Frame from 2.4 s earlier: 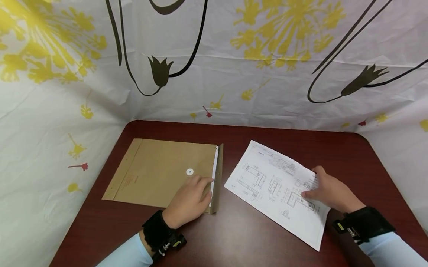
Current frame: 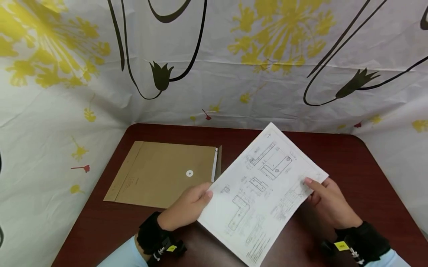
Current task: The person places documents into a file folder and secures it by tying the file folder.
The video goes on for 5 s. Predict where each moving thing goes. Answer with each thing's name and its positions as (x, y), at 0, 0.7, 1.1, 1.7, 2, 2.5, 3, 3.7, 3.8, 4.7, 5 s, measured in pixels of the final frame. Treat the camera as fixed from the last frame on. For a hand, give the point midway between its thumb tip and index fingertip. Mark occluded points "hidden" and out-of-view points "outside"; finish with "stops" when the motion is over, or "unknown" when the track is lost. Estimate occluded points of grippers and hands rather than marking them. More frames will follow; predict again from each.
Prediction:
white technical drawing sheets: (261, 194) (256, 202) (261, 182) (254, 180) (261, 176) (264, 180) (264, 180) (265, 181) (264, 181) (255, 179) (255, 178)
left hand: (219, 190) (214, 188) (218, 191) (212, 184) (206, 181) (213, 195) (212, 194) (212, 194) (212, 196) (210, 200) (210, 202)
right hand: (306, 175) (300, 188) (305, 182) (297, 186) (303, 184) (306, 185) (306, 185) (306, 184) (306, 185) (295, 181) (296, 181)

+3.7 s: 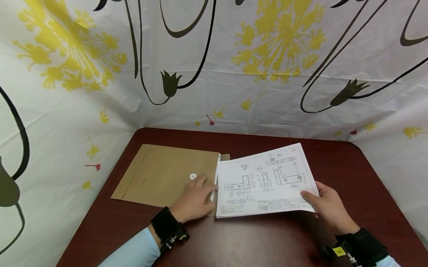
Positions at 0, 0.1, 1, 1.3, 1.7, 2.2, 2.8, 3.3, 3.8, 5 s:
white technical drawing sheets: (266, 182) (266, 182) (257, 181) (257, 180) (257, 181) (258, 182) (258, 181) (255, 180) (249, 184) (242, 185)
left hand: (216, 195) (216, 197) (214, 201) (214, 203) (216, 205) (216, 207) stops
right hand: (306, 185) (306, 186) (296, 182) (296, 182) (296, 183) (296, 183) (296, 183) (291, 186) (280, 190) (268, 194)

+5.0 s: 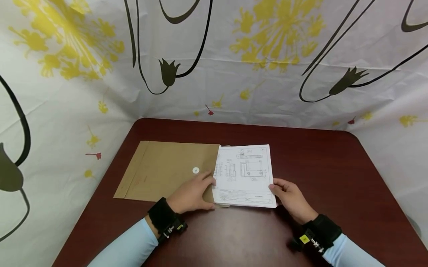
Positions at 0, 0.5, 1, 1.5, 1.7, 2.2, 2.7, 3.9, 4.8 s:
white technical drawing sheets: (243, 176) (238, 175) (235, 174) (232, 174) (230, 174) (230, 175) (226, 175) (220, 174) (218, 172)
right hand: (270, 184) (259, 183) (253, 181) (246, 181) (243, 181) (247, 185) (239, 184) (227, 186) (221, 183)

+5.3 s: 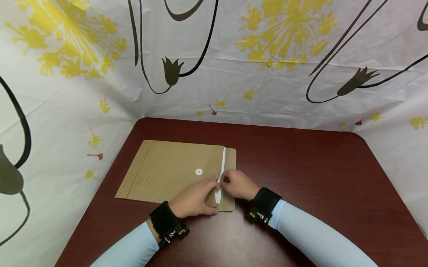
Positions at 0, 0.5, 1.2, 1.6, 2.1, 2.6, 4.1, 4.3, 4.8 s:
brown string-tie file envelope: (177, 172) (178, 173) (185, 176) (187, 176) (190, 175) (196, 171) (215, 176) (218, 177) (223, 176)
left hand: (220, 202) (218, 193) (220, 194) (202, 180) (205, 180) (211, 175) (216, 176) stops
right hand: (224, 185) (236, 186) (241, 192) (244, 191) (245, 186) (228, 193) (244, 180) (247, 177) (252, 171)

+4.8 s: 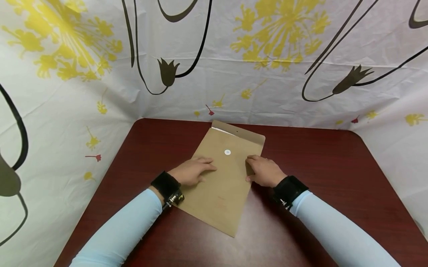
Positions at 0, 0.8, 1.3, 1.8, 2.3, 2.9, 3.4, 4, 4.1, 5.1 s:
brown string-tie file envelope: (221, 176) (230, 173) (231, 173) (232, 173) stops
left hand: (213, 174) (219, 175) (222, 161) (223, 142) (225, 140) (225, 145) (226, 142) (227, 144) (228, 144) (230, 136)
right hand: (249, 170) (258, 163) (258, 162) (258, 162) (259, 162) (256, 158) stops

